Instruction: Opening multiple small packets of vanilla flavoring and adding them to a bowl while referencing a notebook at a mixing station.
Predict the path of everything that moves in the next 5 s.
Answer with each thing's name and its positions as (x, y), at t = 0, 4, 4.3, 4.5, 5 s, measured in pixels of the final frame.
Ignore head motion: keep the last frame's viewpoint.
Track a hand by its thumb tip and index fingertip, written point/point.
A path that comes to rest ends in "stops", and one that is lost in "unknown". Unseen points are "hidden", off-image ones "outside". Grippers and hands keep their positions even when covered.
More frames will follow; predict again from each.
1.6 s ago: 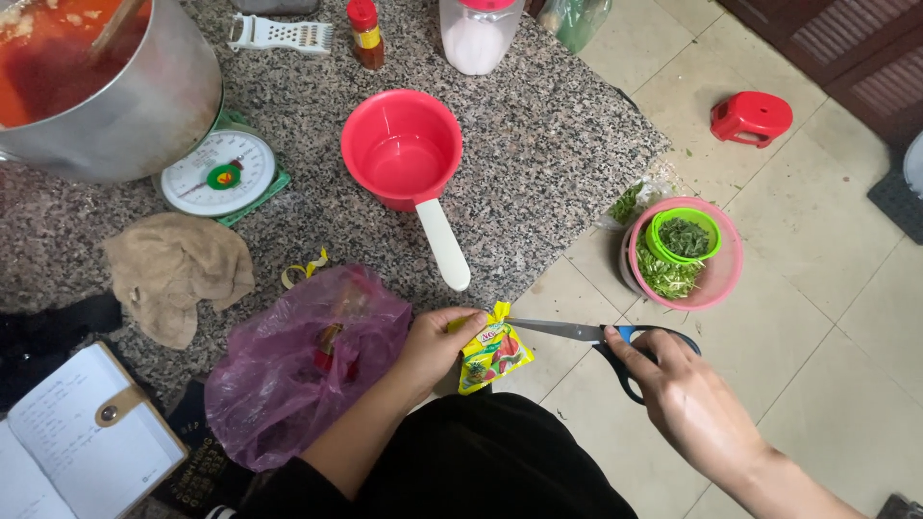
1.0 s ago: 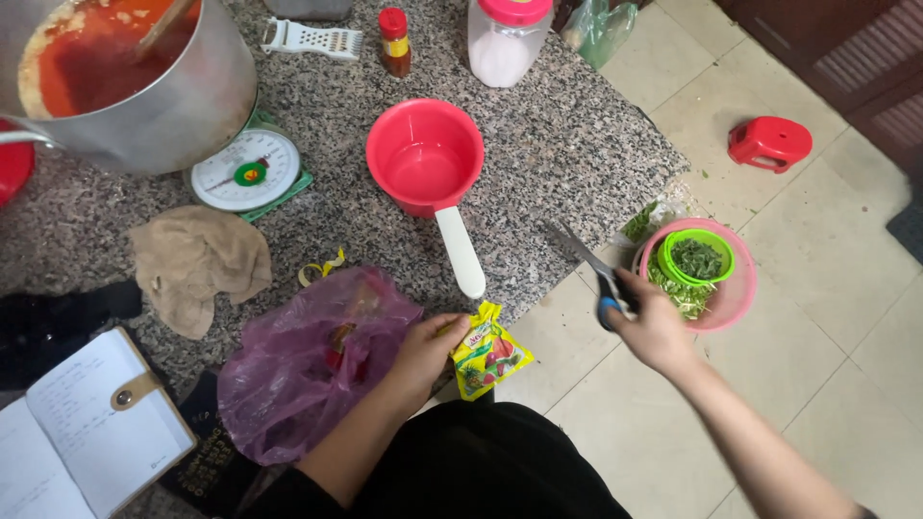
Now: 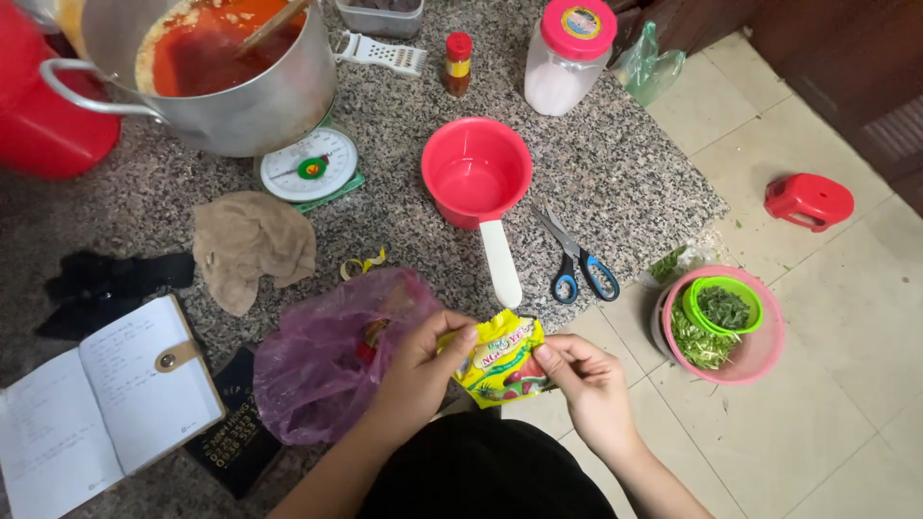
yellow seasoning packet: (502, 360) hidden hidden outside outside
left hand: (473, 333)/(478, 341) (187, 469)/(141, 457) (188, 469)/(138, 462) (191, 467)/(138, 461) (183, 474)/(122, 472)

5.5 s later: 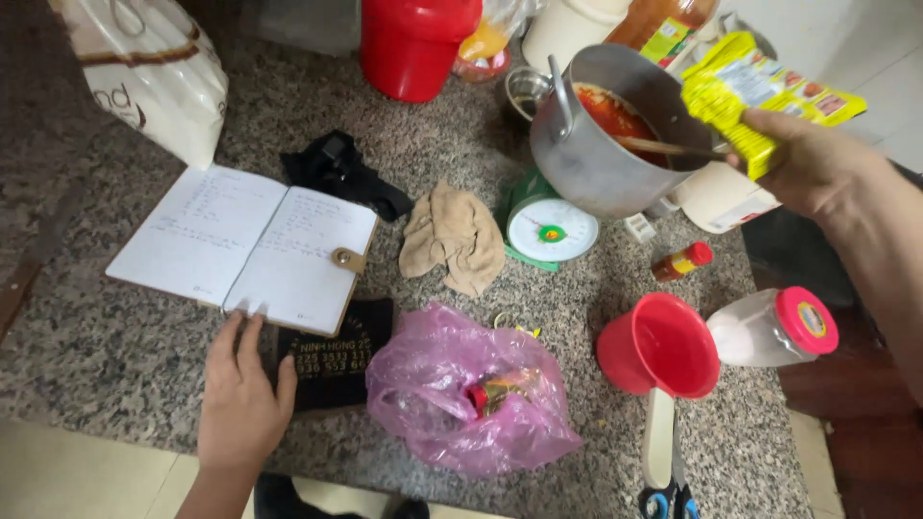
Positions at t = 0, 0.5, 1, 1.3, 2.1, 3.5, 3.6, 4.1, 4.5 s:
yellow seasoning packet: (764, 95) (756, 87) (748, 77) (754, 73) (756, 73) (763, 70) (763, 72) (781, 76) (788, 83)
right hand: (745, 119)/(737, 107) (741, 107)/(758, 96) (729, 100)/(754, 86) (730, 96)/(754, 84) (734, 95)/(754, 80) (742, 91)/(761, 76) (742, 93)/(756, 77) (760, 96)/(762, 87) (787, 95)/(770, 96)

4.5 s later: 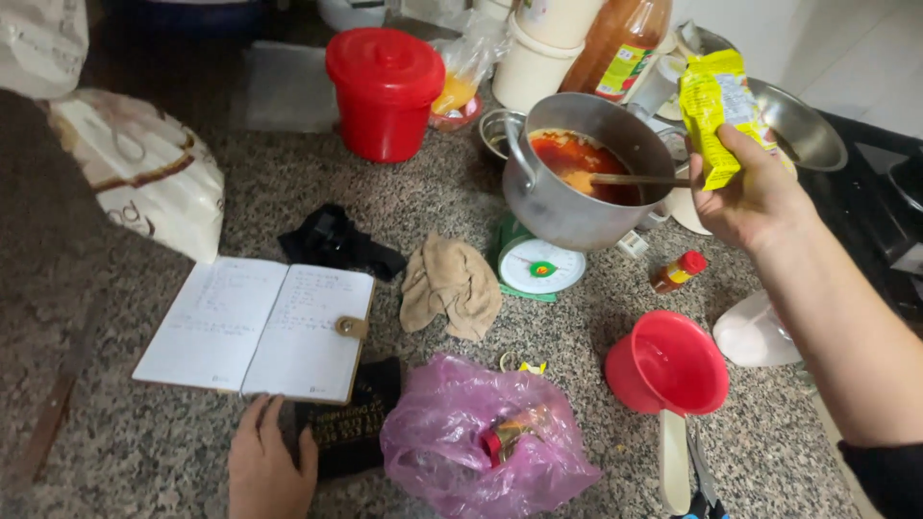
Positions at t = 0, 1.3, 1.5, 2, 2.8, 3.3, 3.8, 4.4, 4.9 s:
yellow seasoning packet: (723, 112) (535, 408) (503, 437) (426, 477) (446, 466) (478, 442) (482, 444) (454, 408) (425, 413)
left hand: (309, 429)/(277, 397) (511, 411)/(515, 413) (473, 427)/(466, 443) (396, 464)/(407, 470) (432, 440)/(440, 450) (471, 435)/(478, 459) (469, 442)/(480, 431) (451, 413)/(455, 410) (424, 399)/(436, 400)
right hand: (723, 126)/(712, 124) (536, 481)/(512, 447) (532, 482)/(546, 453) (462, 460)/(462, 448) (481, 450)/(480, 418) (480, 454)/(481, 420) (484, 445)/(490, 425) (465, 421)/(465, 413) (436, 415)/(439, 394)

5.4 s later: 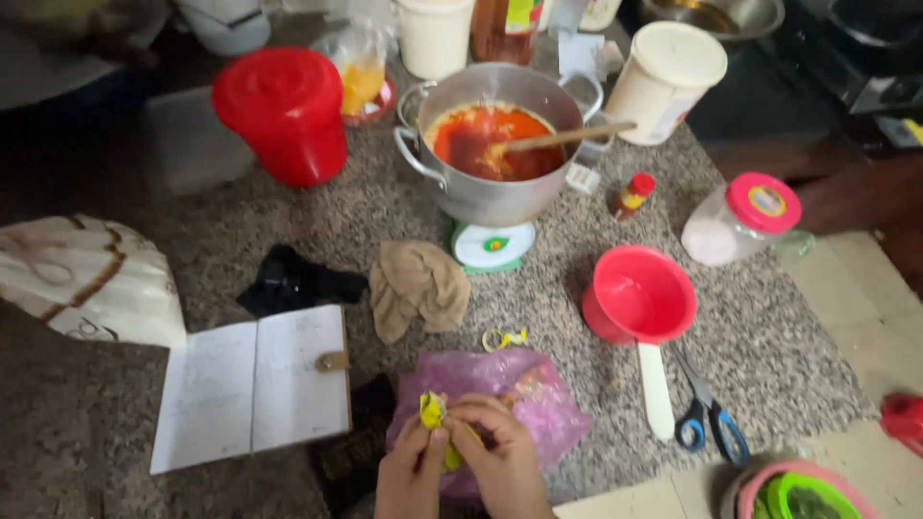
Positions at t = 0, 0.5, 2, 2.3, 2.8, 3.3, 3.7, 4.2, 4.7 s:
yellow seasoning packet: (440, 425) (488, 427) (494, 435) (491, 441) (485, 447) (492, 451) (503, 453) stops
red and gold packet: hidden hidden (513, 382) (509, 385) (504, 389) (520, 400) (522, 396) (527, 404) (526, 412)
left hand: (441, 433)/(448, 414) (481, 419)/(493, 417) (495, 425)/(493, 420) (493, 428)/(491, 431) (496, 419)/(486, 412) (501, 433)/(496, 429) (507, 441)/(497, 441) (512, 453)/(485, 430) (501, 445)/(492, 443)
right hand: (452, 422)/(444, 418) (505, 433)/(489, 420) (517, 419)/(513, 411) (505, 429)/(499, 422) (501, 435)/(497, 436) (508, 428)/(507, 410) (510, 428)/(513, 430) (516, 423)/(523, 439) (506, 425)/(524, 432)

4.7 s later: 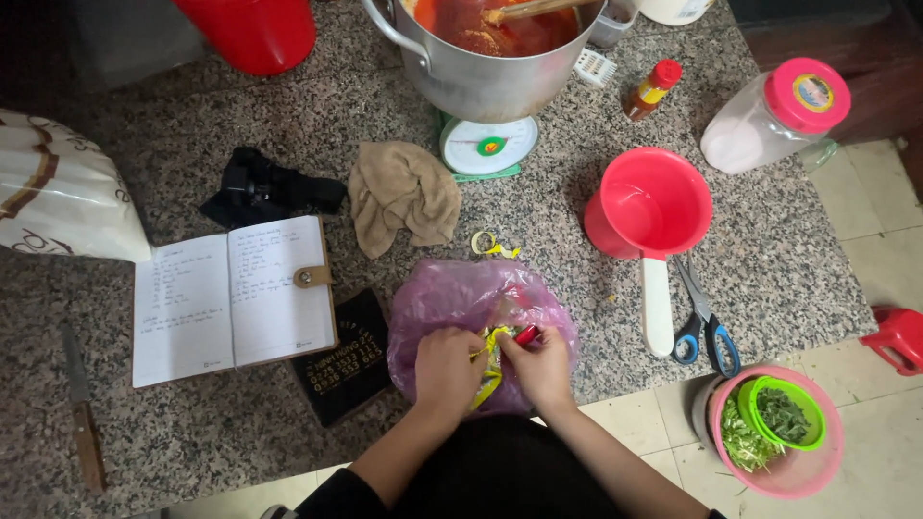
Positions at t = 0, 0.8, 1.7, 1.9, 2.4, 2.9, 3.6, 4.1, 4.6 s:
yellow seasoning packet: (489, 365) (487, 350) (477, 337) (479, 337) (476, 365) (471, 361) (469, 372) (460, 379) (451, 385)
red and gold packet: (516, 324) (509, 324) (499, 324) (500, 322) (498, 322) (484, 276) (502, 297) (512, 316) (485, 325)
purple plastic bag: (482, 332) (483, 333) (477, 331) (477, 331) (477, 331) (482, 293) (493, 303) (495, 317) (488, 313)
left hand: (489, 357)/(479, 354) (508, 372)/(467, 329) (473, 344)/(475, 345) (469, 341)/(468, 340) (484, 345)/(480, 318) (474, 306)/(477, 321) (480, 333)/(489, 333) (474, 355)/(484, 345) (463, 362)/(467, 353)
right hand: (495, 337)/(513, 344) (512, 359)/(515, 337) (505, 350)/(495, 352) (502, 348)/(492, 352) (498, 341)/(494, 352) (517, 363)/(514, 365) (497, 349)/(509, 349) (504, 325)/(499, 313) (553, 303)/(542, 316)

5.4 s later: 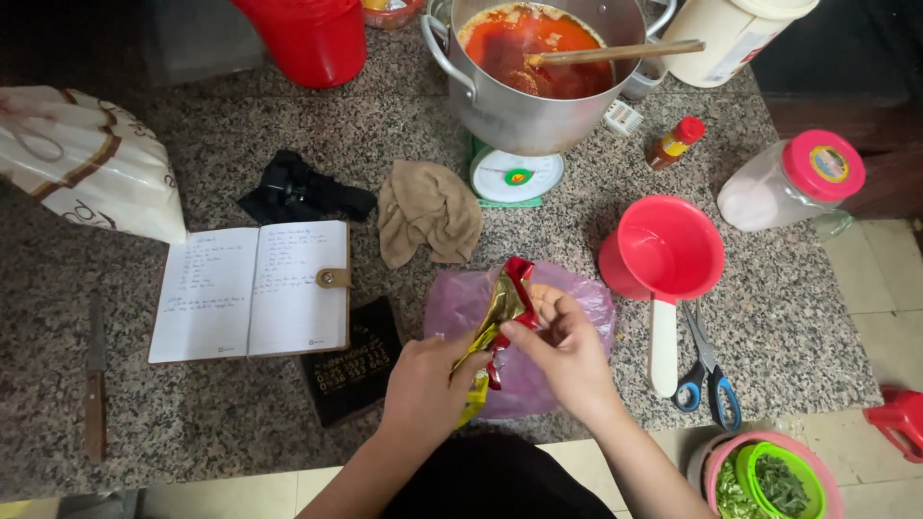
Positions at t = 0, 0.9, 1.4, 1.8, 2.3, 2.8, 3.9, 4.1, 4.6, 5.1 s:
yellow seasoning packet: (475, 386) (473, 372) (470, 375) (468, 394) (470, 400) (463, 366) (473, 388) (477, 393) stops
red and gold packet: (505, 308) (509, 372) (507, 370) (503, 379) (499, 387) (488, 350) (483, 369) (481, 362) (486, 364) (490, 368)
left hand: (484, 355)/(491, 329) (485, 350)/(498, 351) (481, 350)/(488, 352) (481, 356)/(492, 341) (482, 371)/(486, 351) (467, 350)/(471, 330) (480, 356)/(473, 348) (481, 361)/(479, 353) (480, 361)/(497, 340) (486, 359)/(477, 346)
right hand: (507, 328)/(517, 296) (510, 361)/(498, 320) (518, 338)/(511, 343) (527, 327)/(500, 354) (507, 334)/(503, 356) (488, 354)/(503, 312) (484, 363)/(471, 337) (485, 362)/(473, 331) (488, 363)/(481, 345) (493, 350)/(488, 339)

